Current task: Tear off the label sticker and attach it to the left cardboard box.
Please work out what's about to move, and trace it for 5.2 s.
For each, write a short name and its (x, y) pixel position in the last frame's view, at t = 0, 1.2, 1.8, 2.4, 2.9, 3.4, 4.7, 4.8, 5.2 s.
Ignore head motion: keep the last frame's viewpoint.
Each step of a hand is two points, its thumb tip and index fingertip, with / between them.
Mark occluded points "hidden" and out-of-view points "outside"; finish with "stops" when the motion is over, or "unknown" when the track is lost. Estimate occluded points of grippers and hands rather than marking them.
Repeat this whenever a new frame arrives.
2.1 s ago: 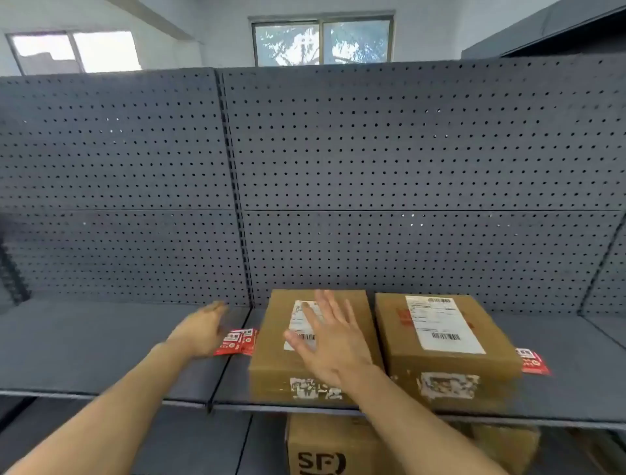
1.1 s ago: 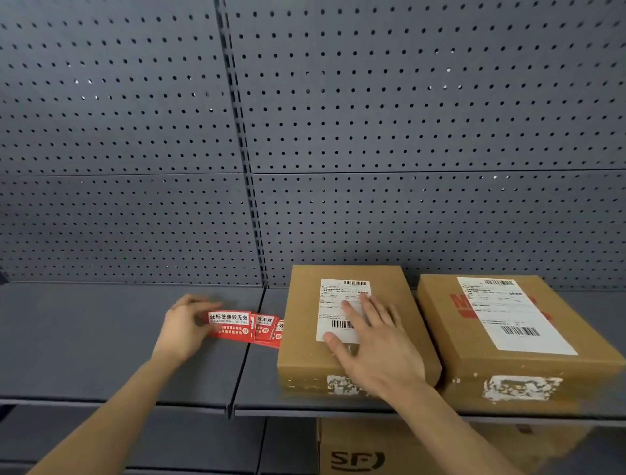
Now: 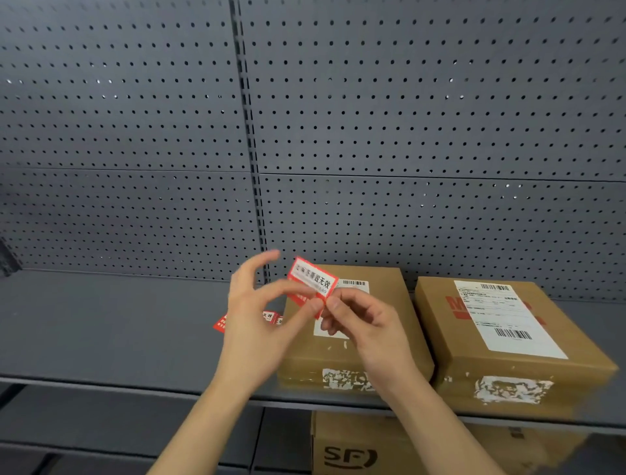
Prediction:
red and white label sticker: (312, 281) (259, 302) (263, 298) (123, 335) (172, 336) (280, 384) (352, 384) stops
white backing paper with red edge: hidden hidden hidden (207, 343) (218, 361) stops
left hand: (323, 304)/(317, 293) (271, 319)/(275, 319) (270, 310)/(265, 323) (108, 342)/(110, 352) (178, 349)/(173, 360) (266, 363)/(246, 342) (334, 377)/(324, 377) (333, 376)/(322, 379) (332, 368)/(301, 371)
right hand: (333, 302)/(323, 304) (279, 321)/(277, 328) (286, 305)/(281, 310) (231, 323)/(232, 315) (200, 333)/(203, 353) (295, 373)/(300, 379) (365, 372)/(374, 386) (369, 371)/(385, 397) (372, 374)/(391, 402)

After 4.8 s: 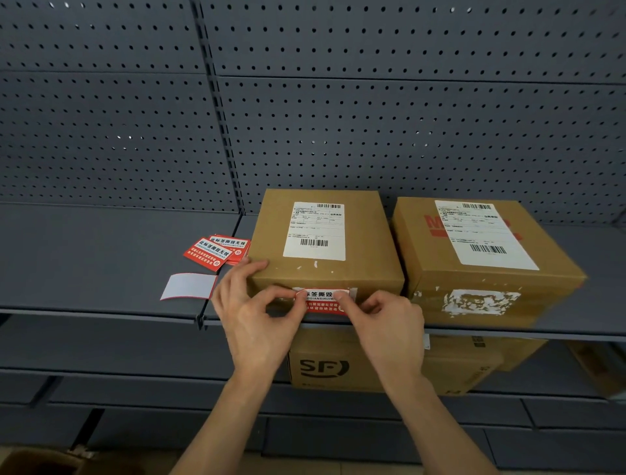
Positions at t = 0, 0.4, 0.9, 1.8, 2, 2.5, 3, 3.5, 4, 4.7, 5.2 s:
left hand: (305, 295)/(293, 299) (302, 288)/(270, 290) (325, 315)/(280, 255) (304, 291)/(280, 260) (308, 281)/(284, 259) (304, 290)/(276, 259) (324, 302)/(273, 258) (300, 286)/(276, 258) (309, 306)/(274, 259) (331, 300)/(275, 258) (302, 288)/(242, 258)
right hand: (340, 290)/(355, 313) (342, 292)/(361, 317) (334, 307)/(398, 263) (354, 287)/(391, 261) (352, 282)/(391, 261) (352, 294)/(393, 261) (343, 303)/(395, 262) (357, 289)/(393, 261) (352, 306)/(394, 262) (342, 302)/(395, 260) (352, 292)/(408, 255)

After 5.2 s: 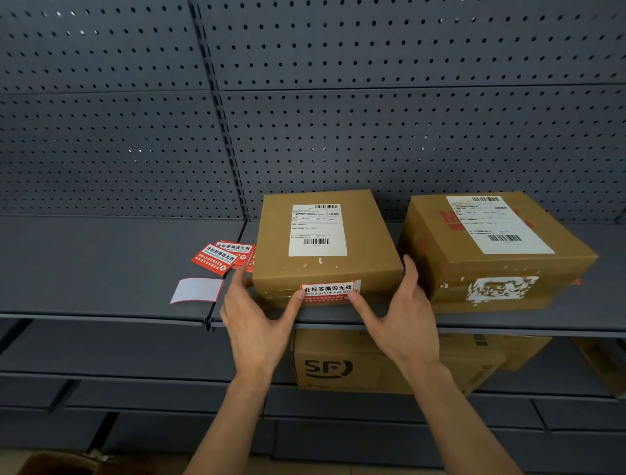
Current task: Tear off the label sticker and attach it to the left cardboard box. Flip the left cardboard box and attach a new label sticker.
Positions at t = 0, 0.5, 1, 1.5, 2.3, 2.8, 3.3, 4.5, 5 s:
flat cardboard box with white shipping label: (325, 248) (328, 229) (331, 256) (334, 251) stops
red and white label sticker: (214, 260) (219, 260) (222, 260) (205, 237) (270, 209) (258, 222) (262, 234) (84, 264) (165, 255)
white backing paper with red edge: hidden hidden hidden hidden hidden hidden hidden (213, 254) (204, 287)
left hand: (304, 290)/(246, 262) (249, 203)/(248, 173) (225, 245)/(198, 235) (199, 235)/(187, 229) (266, 229)/(265, 223) (247, 235)/(245, 236) (253, 244)/(254, 244) (64, 273)/(58, 278) (157, 266)/(151, 276)
right hand: (352, 293)/(406, 256) (372, 199)/(405, 160) (342, 231)/(357, 214) (336, 221)/(345, 210) (275, 223)/(268, 226) (253, 233)/(249, 236) (258, 241)/(250, 242) (229, 245)/(225, 234) (183, 255)/(187, 265)

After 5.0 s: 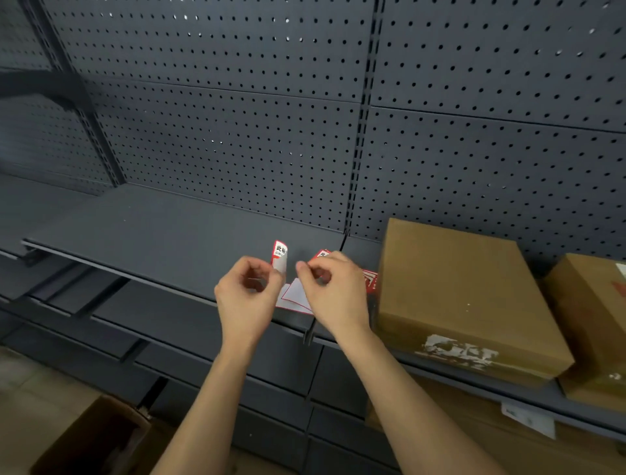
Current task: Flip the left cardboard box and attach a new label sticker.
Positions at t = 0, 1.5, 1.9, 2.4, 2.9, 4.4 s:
red and white label sticker: (280, 257) (460, 366) (457, 358) (458, 356) (457, 357) (452, 351)
left hand: (278, 268)/(273, 278) (434, 348)/(428, 347) (431, 343)/(428, 341) (432, 342)/(427, 340) (434, 343)/(423, 336) (451, 358)/(406, 293)
right hand: (303, 263)/(304, 273) (492, 368)/(496, 370) (488, 360)/(493, 363) (487, 354)/(493, 360) (484, 349)/(527, 330) (461, 364)/(518, 325)

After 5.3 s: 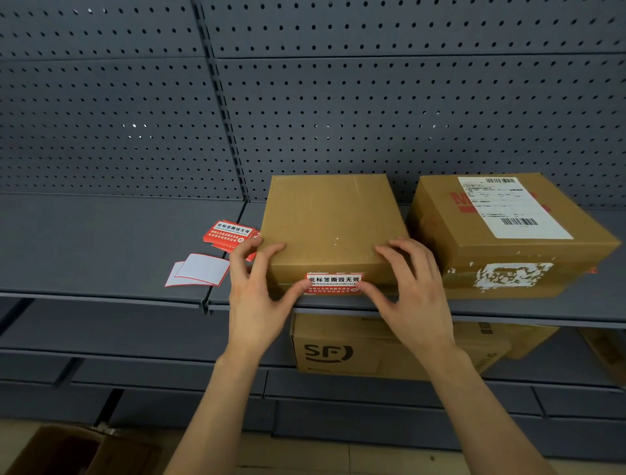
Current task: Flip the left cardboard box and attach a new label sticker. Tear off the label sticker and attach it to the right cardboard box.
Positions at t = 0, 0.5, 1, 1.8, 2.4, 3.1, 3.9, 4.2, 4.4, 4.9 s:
flat cardboard box with white shipping label: (334, 235) (333, 235) (332, 235) (333, 233) (332, 233) (332, 233) (343, 187) (341, 202) (340, 223) (343, 227)
red and white label sticker: (334, 284) (334, 284) (334, 284) (334, 282) (333, 282) (334, 281) (341, 187) hidden hidden hidden
left hand: (311, 279)/(282, 243) (338, 292)/(284, 242) (345, 287)/(287, 242) (322, 268)/(299, 247) (311, 290)/(284, 244) (340, 288)/(288, 246) (246, 230)/(217, 201) (273, 176)/(269, 144) (295, 206)/(281, 173) (443, 192)/(434, 154)
right hand: (363, 280)/(383, 248) (344, 290)/(386, 247) (353, 287)/(386, 247) (348, 271)/(374, 245) (360, 288)/(379, 242) (353, 287)/(380, 243) (403, 224)/(465, 191) (375, 167)/(411, 137) (352, 195)/(389, 173) (475, 143)/(470, 148)

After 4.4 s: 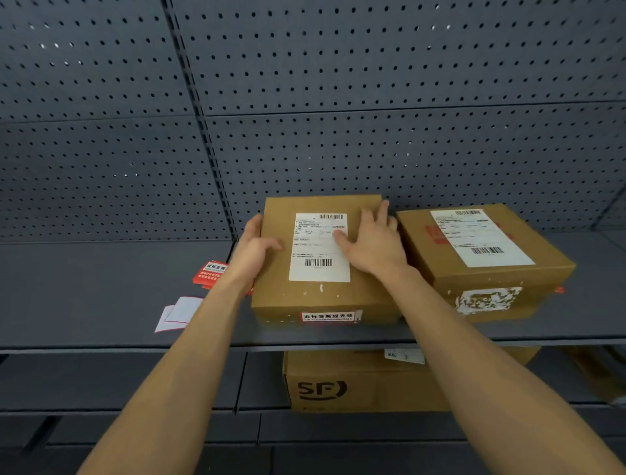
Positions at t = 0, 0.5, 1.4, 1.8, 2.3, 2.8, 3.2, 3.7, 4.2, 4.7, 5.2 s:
red and white label sticker: hidden hidden (514, 271) (536, 239) (489, 171) (495, 172) (510, 192) (508, 205) (507, 184) (471, 202) (472, 203)
white backing paper with red edge: hidden hidden hidden hidden hidden hidden hidden hidden hidden (498, 219) (548, 242)
left hand: (282, 245)/(268, 214) (417, 228)/(406, 193) (464, 285)/(464, 233) (511, 248)/(504, 225) (498, 198)/(499, 185) (510, 194)/(509, 184) (512, 195)/(497, 205) (502, 194)/(510, 199) (507, 194)/(507, 200) (458, 197)/(462, 202) (467, 209)/(468, 219)
right hand: (336, 232)/(368, 209) (441, 182)/(438, 186) (514, 281)/(505, 259) (537, 226)/(534, 224) (520, 204)/(513, 203) (514, 198)/(508, 196) (508, 200)/(504, 203) (511, 203)/(507, 204) (518, 199)/(516, 194) (526, 210)/(521, 207) (514, 189)/(507, 199)

